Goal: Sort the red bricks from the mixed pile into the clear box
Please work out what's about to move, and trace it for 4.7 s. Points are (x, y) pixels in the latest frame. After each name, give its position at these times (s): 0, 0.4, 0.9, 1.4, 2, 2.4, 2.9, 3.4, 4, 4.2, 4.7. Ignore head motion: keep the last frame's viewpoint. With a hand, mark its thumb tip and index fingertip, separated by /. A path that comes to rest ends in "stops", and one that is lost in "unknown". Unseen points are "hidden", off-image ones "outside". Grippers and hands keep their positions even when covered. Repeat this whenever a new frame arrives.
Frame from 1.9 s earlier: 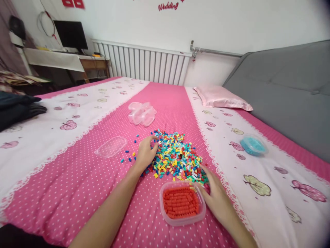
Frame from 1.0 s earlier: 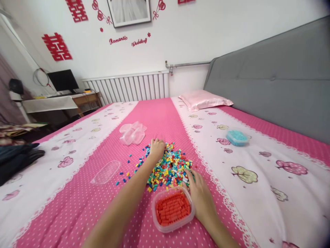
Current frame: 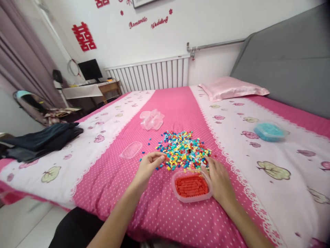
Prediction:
small red brick: (166, 157) (172, 166) (187, 170) (186, 171) (184, 187) hidden hidden hidden hidden hidden hidden
left hand: (167, 156)/(167, 157) (173, 166)/(172, 168) (189, 169)/(185, 173) (183, 170)/(184, 170) (185, 198)/(175, 173) (185, 199)/(176, 177) (186, 200)/(177, 178) (185, 200)/(177, 178) (185, 200)/(177, 178) (184, 200)/(176, 177) (178, 196)/(174, 173)
right hand: (202, 167)/(204, 158) (211, 160)/(208, 151) (191, 172)/(189, 172) (191, 172)/(187, 172) (188, 188)/(184, 190) (196, 177)/(189, 173) (189, 178)/(185, 180) (191, 179)/(186, 183) (191, 176)/(185, 182) (195, 171)/(190, 175) (215, 169)/(214, 160)

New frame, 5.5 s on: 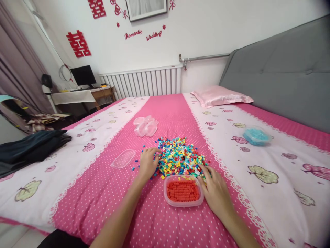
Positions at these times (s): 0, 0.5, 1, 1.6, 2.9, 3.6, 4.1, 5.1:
small red brick: hidden hidden (183, 173) (182, 177) (187, 183) hidden hidden hidden
left hand: (158, 154)/(161, 153) (167, 140)/(165, 136) (180, 173)/(183, 173) (179, 178)/(181, 176) (180, 203)/(167, 174) (181, 205)/(169, 177) stops
right hand: (200, 175)/(199, 166) (201, 173)/(199, 165) (201, 173)/(200, 165) (199, 169)/(194, 163) (193, 180)/(187, 187) (191, 180)/(184, 186) (188, 181)/(183, 183) (187, 181)/(183, 183)

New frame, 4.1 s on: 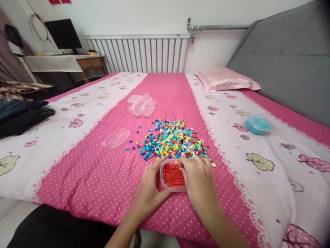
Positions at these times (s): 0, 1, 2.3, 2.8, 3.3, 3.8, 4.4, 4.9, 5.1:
left hand: (174, 187)/(165, 160) (173, 186)/(165, 160) (173, 187)/(166, 161) (174, 186)/(166, 161) (174, 186)/(166, 162) (173, 186)/(166, 161) (173, 185)/(166, 162) (169, 182)/(164, 160) (167, 181)/(164, 159)
right hand: (184, 164)/(178, 167) (183, 165)/(179, 167) (188, 164)/(181, 167) (184, 168)/(176, 171) (184, 165)/(177, 168) (185, 165)/(180, 167) (178, 166)/(171, 169) (216, 155)/(214, 149) (209, 150)/(209, 142)

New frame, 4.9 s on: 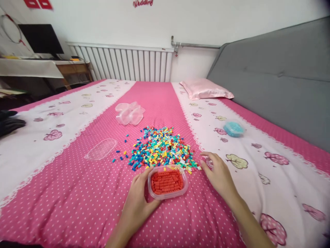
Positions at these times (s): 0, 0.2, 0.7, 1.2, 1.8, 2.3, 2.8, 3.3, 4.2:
small red brick: hidden hidden hidden (177, 142) (177, 143) (178, 141) (179, 165) (184, 160) (174, 174)
left hand: (159, 192)/(153, 170) (158, 191)/(153, 169) (158, 191)/(153, 170) (157, 190)/(154, 171) (158, 190)/(154, 170) (156, 192)/(154, 171) (159, 194)/(155, 173) (161, 197)/(156, 174) (163, 198)/(157, 174)
right hand: (202, 160)/(199, 155) (195, 156)/(195, 148) (175, 139)/(176, 137) (174, 141)/(175, 139) (174, 143)/(175, 140) (175, 141)/(176, 141) (181, 166)/(178, 167) (182, 162)/(182, 159) (180, 171)/(173, 173)

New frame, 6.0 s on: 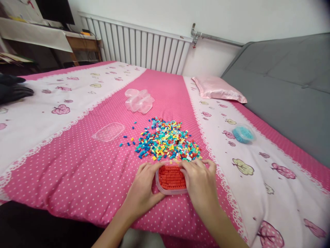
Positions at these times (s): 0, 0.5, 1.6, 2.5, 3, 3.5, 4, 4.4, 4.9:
left hand: (167, 187)/(166, 165) (167, 188)/(166, 164) (166, 187)/(165, 164) (162, 183)/(164, 163) (160, 181)/(162, 161) (159, 181)/(162, 162) (158, 183)/(163, 162) (161, 182)/(162, 163) (158, 183)/(162, 164)
right hand: (187, 165)/(179, 169) (189, 165)/(178, 165) (185, 169)/(173, 172) (214, 156)/(208, 149) (202, 150)/(197, 142) (199, 149)/(194, 144) (190, 140)/(186, 137) (179, 137)/(176, 136) (184, 132)/(184, 135)

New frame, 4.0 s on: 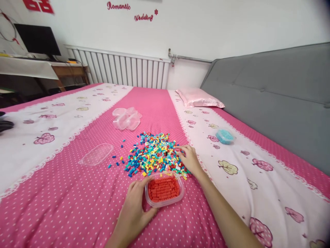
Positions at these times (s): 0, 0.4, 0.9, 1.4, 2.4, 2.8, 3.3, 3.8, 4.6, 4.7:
small red brick: hidden hidden (173, 146) (182, 157) (176, 178) (170, 184) (170, 186) hidden hidden hidden
left hand: (151, 201)/(153, 179) (154, 200)/(153, 180) (151, 202)/(153, 180) (154, 202)/(153, 180) (158, 204)/(155, 181) (158, 204)/(155, 181) (157, 205)/(155, 181) (160, 204)/(155, 181) stops
right hand: (179, 151)/(175, 148) (168, 150)/(165, 149) (170, 145)/(172, 147) (182, 159)/(181, 158) (180, 181)/(174, 182) (175, 183)/(169, 187) (175, 184)/(170, 189) (164, 187)/(156, 187) stops

